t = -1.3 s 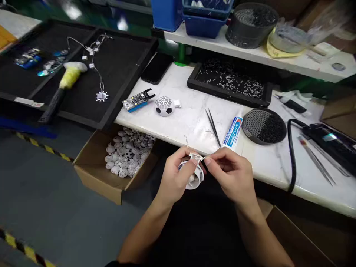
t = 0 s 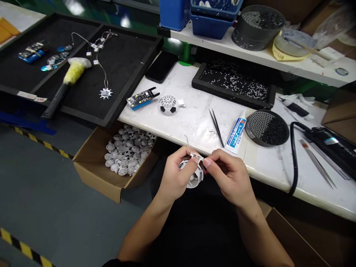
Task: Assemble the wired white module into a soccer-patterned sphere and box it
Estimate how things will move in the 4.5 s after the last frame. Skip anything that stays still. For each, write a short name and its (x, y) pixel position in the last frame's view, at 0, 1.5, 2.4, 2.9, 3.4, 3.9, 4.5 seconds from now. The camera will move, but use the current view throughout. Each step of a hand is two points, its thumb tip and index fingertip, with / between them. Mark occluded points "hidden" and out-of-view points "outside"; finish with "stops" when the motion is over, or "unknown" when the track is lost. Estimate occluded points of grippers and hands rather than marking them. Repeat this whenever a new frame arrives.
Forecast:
white half-shell with wired module: (192, 173) (183, 180) (167, 165) (175, 162) (178, 161) (177, 160) (181, 169)
soccer-patterned shell cover: (169, 105) (169, 105) (185, 133) (183, 167) (185, 164) (184, 163) (184, 175)
left hand: (201, 156)/(200, 164) (193, 165)/(194, 170) (153, 154)/(168, 148) (163, 151)/(181, 145) (163, 149)/(182, 143) (163, 149)/(181, 141) (185, 158)/(193, 152)
right hand: (205, 160)/(206, 169) (179, 119)/(175, 116) (175, 145)/(180, 113) (178, 181)/(181, 155) (181, 177)/(184, 153) (180, 175)/(180, 152) (184, 184)/(192, 169)

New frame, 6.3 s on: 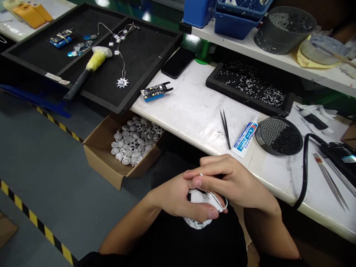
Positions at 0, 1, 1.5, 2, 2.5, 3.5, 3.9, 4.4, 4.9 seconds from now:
white half-shell with wired module: (201, 202) (206, 189) (206, 190) (206, 189) (199, 182) (194, 188) (198, 190) (196, 188) (196, 185)
soccer-patterned shell cover: (199, 211) (204, 192) (204, 193) (204, 192) (198, 187) (195, 193) (199, 196) (196, 192) (194, 188)
left hand: (221, 213)/(228, 211) (224, 195)/(213, 200) (222, 197)/(214, 199) (224, 197)/(216, 199) (215, 188)/(219, 177) (193, 163)/(200, 177) (196, 168)/(200, 178) (209, 199)/(210, 186) (214, 203)/(212, 184)
right hand: (192, 181)/(181, 176) (209, 181)/(204, 186) (209, 182)/(202, 186) (208, 183)/(207, 187) (212, 166)/(205, 158) (207, 179)/(207, 179) (208, 178)/(207, 180) (207, 193)/(215, 199) (211, 191)/(213, 194)

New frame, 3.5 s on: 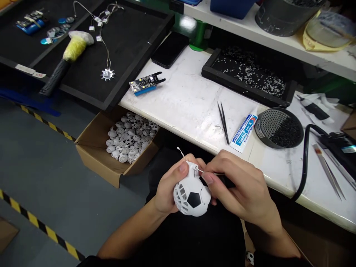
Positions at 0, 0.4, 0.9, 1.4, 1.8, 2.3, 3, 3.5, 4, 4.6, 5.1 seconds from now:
white half-shell with wired module: (191, 190) (194, 193) (193, 189) (193, 186) (200, 193) (193, 200) (192, 206) (188, 191) (191, 189) (192, 188) (187, 199)
soccer-patterned shell cover: (192, 196) (196, 199) (193, 194) (191, 189) (198, 195) (191, 205) (188, 213) (186, 193) (190, 191) (190, 191) (185, 202)
left hand: (188, 162)/(197, 177) (192, 168)/(197, 178) (206, 202)/(208, 188) (212, 205)/(210, 184) (210, 202)/(196, 204) (200, 202)/(193, 204) (204, 218)/(196, 213) (204, 201)/(198, 202) (204, 197)/(198, 198) (205, 197)/(209, 186) (198, 216)/(199, 193)
right hand: (204, 179)/(204, 180) (206, 178)/(205, 181) (205, 195)/(213, 200) (209, 192)/(211, 194) (207, 184)/(200, 186) (202, 193)/(195, 193) (191, 187)/(184, 191) (199, 187)/(201, 197) (197, 181)/(198, 190) (208, 184)/(198, 162) (196, 208)/(199, 199)

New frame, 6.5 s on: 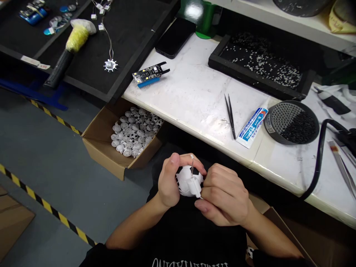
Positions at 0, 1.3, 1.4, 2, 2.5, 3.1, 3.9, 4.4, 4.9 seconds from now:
white half-shell with wired module: (190, 182) (187, 170) (188, 172) (193, 173) (194, 171) (190, 156) (188, 160) (185, 162) (188, 171)
soccer-patterned shell cover: (188, 182) (185, 171) (186, 173) (191, 174) (192, 174) (191, 162) (190, 165) (187, 168) (188, 175)
black tweezers: (230, 116) (230, 116) (230, 116) (230, 116) (230, 116) (237, 99) (212, 156) (208, 160) (214, 169)
left hand: (173, 152)/(207, 176) (172, 157)/(192, 160) (176, 160)/(194, 162) (183, 156)/(198, 162) (191, 153)/(200, 162) (184, 143)/(197, 147) (182, 153)/(196, 149) (197, 164)/(200, 157) (201, 178)/(202, 169)
right hand: (199, 200)/(200, 203) (191, 182)/(200, 176) (192, 180)/(205, 187) (193, 177)/(200, 182) (193, 173)/(205, 181) (239, 114)/(238, 114) (222, 161)/(214, 156) (223, 168)/(214, 160) (227, 178)/(215, 171)

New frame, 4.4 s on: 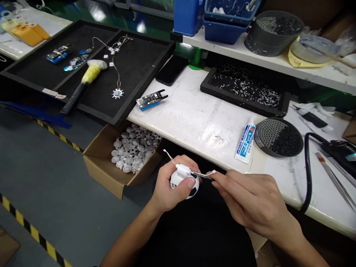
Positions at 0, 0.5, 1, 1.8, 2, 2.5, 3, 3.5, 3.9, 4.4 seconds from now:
white half-shell with wired module: (184, 179) (187, 187) (189, 187) (185, 191) (197, 216) (195, 219) (192, 211) (199, 212) (203, 204) (206, 207)
soccer-patterned shell cover: (185, 184) (187, 192) (186, 192) (183, 195) (195, 220) (193, 222) (189, 213) (197, 215) (200, 206) (204, 210)
black tweezers: (205, 176) (211, 184) (214, 187) (232, 182) (213, 172) (215, 179) (212, 172) (219, 175) (214, 173) (205, 188)
left hand: (195, 181)/(197, 173) (198, 193)/(199, 184) (204, 199)/(204, 184) (200, 204)/(205, 189) (207, 237)/(219, 233) (204, 236)/(216, 239) (198, 233)/(218, 229) (212, 235)/(219, 218) (219, 215)/(214, 214) (220, 214)/(217, 215)
right hand: (219, 183)/(210, 176) (223, 192)/(211, 186) (224, 197)/(212, 187) (242, 189)/(235, 185) (211, 190)/(201, 178) (196, 198)/(198, 197) (196, 183)/(195, 188) (203, 180)/(201, 184) (201, 182)/(211, 191) (202, 196)/(209, 203)

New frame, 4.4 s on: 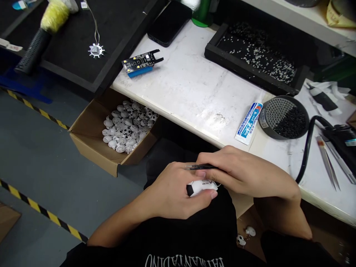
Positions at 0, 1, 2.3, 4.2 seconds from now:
white half-shell with wired module: (201, 186) (187, 174) (158, 147) hidden
soccer-patterned shell cover: (198, 188) (186, 177) (157, 149) hidden
black tweezers: (201, 167) (213, 169) (186, 153) (256, 187)
left hand: (215, 192)/(211, 193) (203, 184)/(205, 166) (149, 131)/(162, 135) (200, 148)/(195, 142)
right hand: (198, 175)/(204, 182) (204, 178)/(203, 168) (180, 157)/(181, 153) (247, 184)/(248, 183)

